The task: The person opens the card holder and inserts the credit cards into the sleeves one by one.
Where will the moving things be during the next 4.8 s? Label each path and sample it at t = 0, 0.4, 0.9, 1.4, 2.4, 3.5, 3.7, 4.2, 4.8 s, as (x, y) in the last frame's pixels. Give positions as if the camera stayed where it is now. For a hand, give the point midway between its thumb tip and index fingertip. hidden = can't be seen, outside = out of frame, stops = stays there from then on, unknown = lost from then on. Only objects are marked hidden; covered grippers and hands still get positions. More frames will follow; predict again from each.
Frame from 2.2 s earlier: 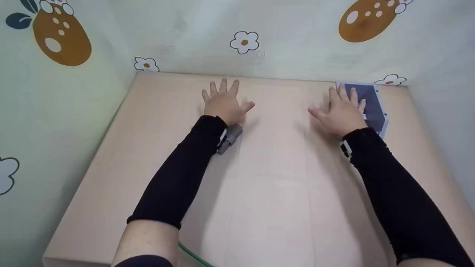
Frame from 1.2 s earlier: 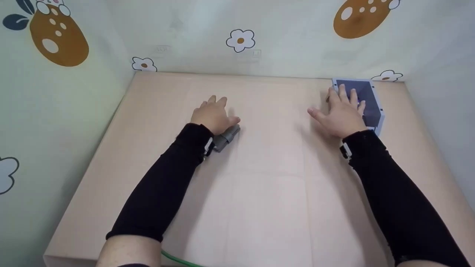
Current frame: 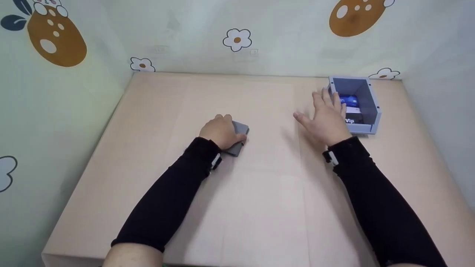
gray card holder: (234, 138) (256, 144) (272, 150) (272, 151) (272, 152) (275, 151) (274, 150) (268, 149) (263, 149)
left hand: (235, 132) (251, 138) (264, 146) (271, 156) (270, 160) (274, 152) (273, 149) (253, 151) (265, 150)
right hand: (302, 105) (288, 120) (275, 139) (268, 149) (270, 150) (292, 148) (290, 147) (290, 146) (283, 145)

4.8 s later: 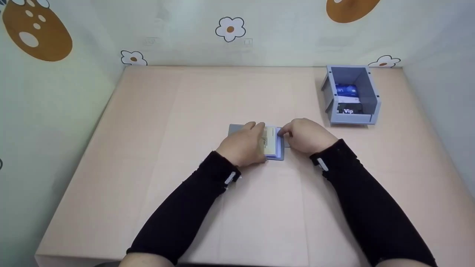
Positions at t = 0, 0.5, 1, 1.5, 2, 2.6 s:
left hand: (262, 144) (268, 142) (261, 140) (247, 132) (242, 135) (241, 141)

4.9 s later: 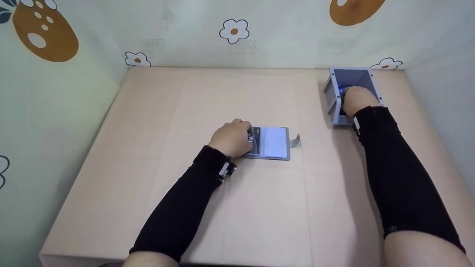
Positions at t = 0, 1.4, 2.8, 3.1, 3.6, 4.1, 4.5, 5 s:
black VIP card: hidden (356, 87) (261, 126) (254, 131) (253, 135) (256, 138) (258, 140) (263, 140)
left hand: (246, 140) (247, 137) (256, 116) (249, 119) (247, 124) (250, 127) (253, 129) (255, 131)
right hand: (346, 104) (353, 78) (271, 122) (272, 142) (275, 145) stops

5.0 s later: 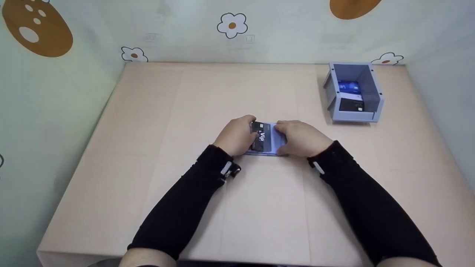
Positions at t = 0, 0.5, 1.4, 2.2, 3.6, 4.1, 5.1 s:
black VIP card: (261, 136) (267, 138) (270, 138) (271, 138) (267, 131) hidden hidden
left hand: (253, 128) (259, 131) (262, 132) (264, 136) (267, 134) (252, 123) (242, 130)
right hand: (273, 142) (274, 142) (275, 137) (273, 136) (271, 124) (271, 131) (270, 134)

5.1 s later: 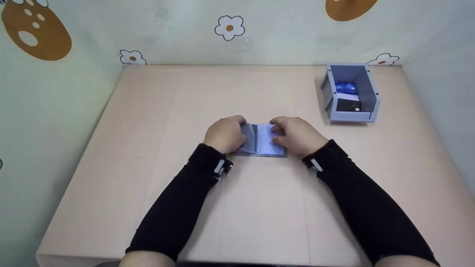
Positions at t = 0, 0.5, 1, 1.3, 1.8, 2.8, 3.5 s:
black chip card: (349, 105) (349, 105) (349, 105) (349, 105) (348, 104) (345, 101) (347, 83)
right hand: (268, 135) (269, 132) (334, 91) (340, 100) (344, 104) (341, 98) (348, 76)

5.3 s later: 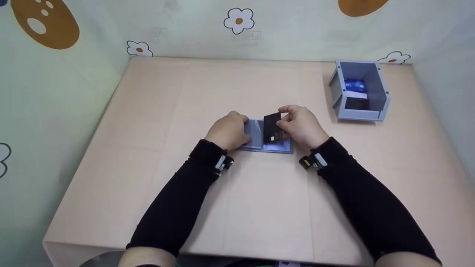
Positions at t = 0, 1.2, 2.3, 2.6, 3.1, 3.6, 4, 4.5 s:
black chip card: (273, 128) (273, 127) (275, 117) (272, 118) (267, 131) (260, 132) (257, 132) (254, 133)
right hand: (276, 119) (277, 119) (280, 114) (277, 116) (270, 124) (265, 131) (260, 136) (258, 134)

